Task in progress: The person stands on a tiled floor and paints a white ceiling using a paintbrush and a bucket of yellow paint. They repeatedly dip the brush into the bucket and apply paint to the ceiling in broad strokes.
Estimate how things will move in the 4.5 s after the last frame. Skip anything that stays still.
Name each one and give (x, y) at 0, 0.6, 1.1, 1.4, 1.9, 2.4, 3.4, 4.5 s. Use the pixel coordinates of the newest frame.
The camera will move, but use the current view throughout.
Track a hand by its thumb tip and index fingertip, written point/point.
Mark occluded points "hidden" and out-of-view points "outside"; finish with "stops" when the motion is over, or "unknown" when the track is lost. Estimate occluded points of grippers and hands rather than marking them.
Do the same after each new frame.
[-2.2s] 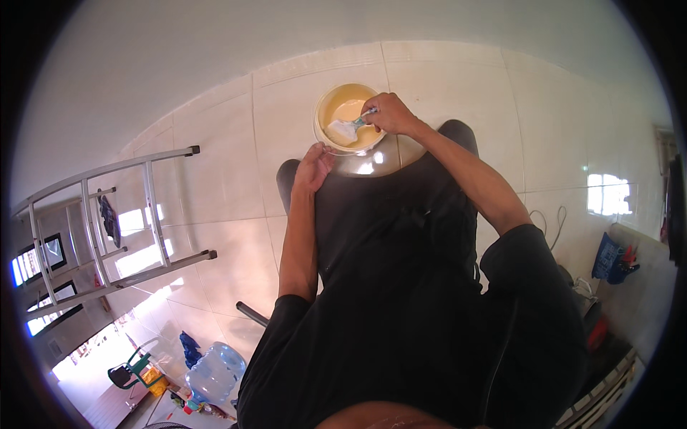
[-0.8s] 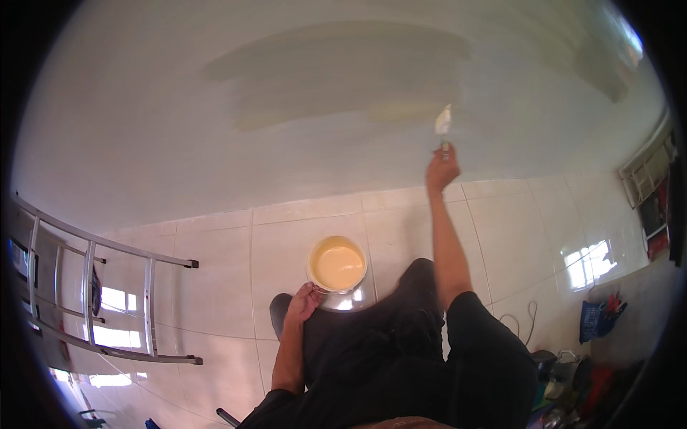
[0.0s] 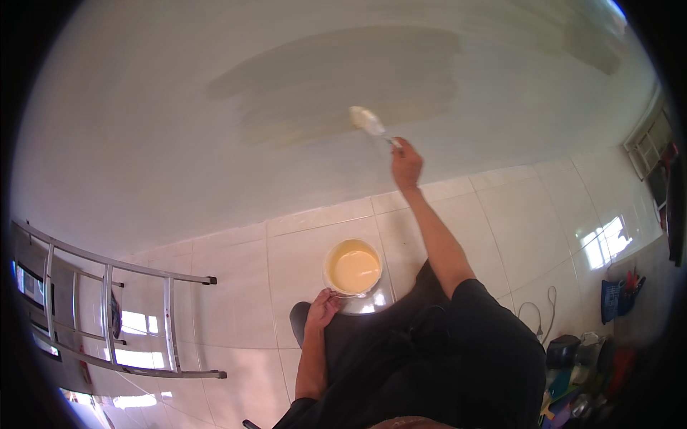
paintbrush with green and white handle: (375, 127) (359, 136) (320, 145) (474, 130) (370, 247) (355, 262) (362, 255) (357, 271)
right hand: (394, 146)/(396, 139) (351, 161)/(361, 149) (344, 161)/(342, 152) (476, 148)/(479, 143) (386, 239)/(384, 234) (360, 256)/(362, 254) (375, 252)/(372, 247) (368, 264)/(366, 261)

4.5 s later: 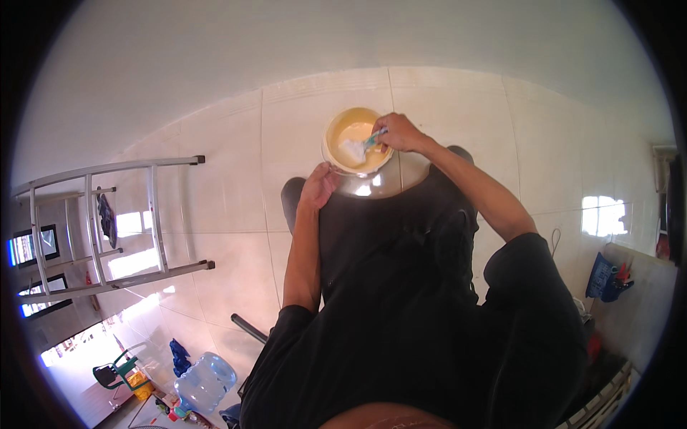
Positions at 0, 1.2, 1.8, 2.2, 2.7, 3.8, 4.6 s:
paintbrush with green and white handle: (364, 145) (390, 97) (481, 19) (435, 9) (292, 16) (270, 49) (373, 128)
right hand: (378, 139)/(376, 134) (408, 105)/(403, 95) (491, 42)/(494, 37) (427, 32)/(437, 25) (310, 35)/(309, 23) (292, 66)/(288, 54) (390, 125)/(388, 116)

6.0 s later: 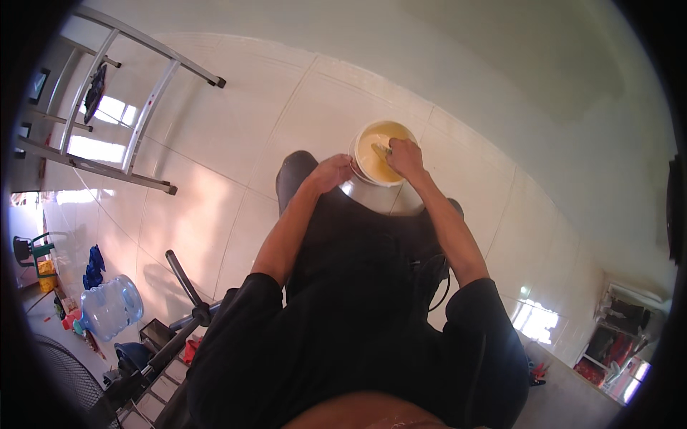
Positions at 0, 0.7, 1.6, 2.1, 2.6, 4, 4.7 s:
paintbrush with green and white handle: (382, 150) (398, 137) (400, 133) (404, 154) (392, 151) (440, 142) (531, 130)
small bucket of yellow paint: (384, 153) (384, 153) (384, 152) (385, 153) (383, 152) (377, 152) (366, 154)
left hand: (350, 156)/(354, 163) (351, 158)/(354, 163) (348, 159)/(352, 163) (347, 160)/(350, 164) (349, 158)/(352, 164) (337, 158)/(339, 161) (331, 158)/(333, 164)
right hand: (391, 152)/(392, 147) (412, 158)/(410, 144) (411, 152)/(414, 148) (415, 168)/(419, 163) (408, 161)/(409, 154) (444, 158)/(447, 148) (527, 150)/(531, 149)

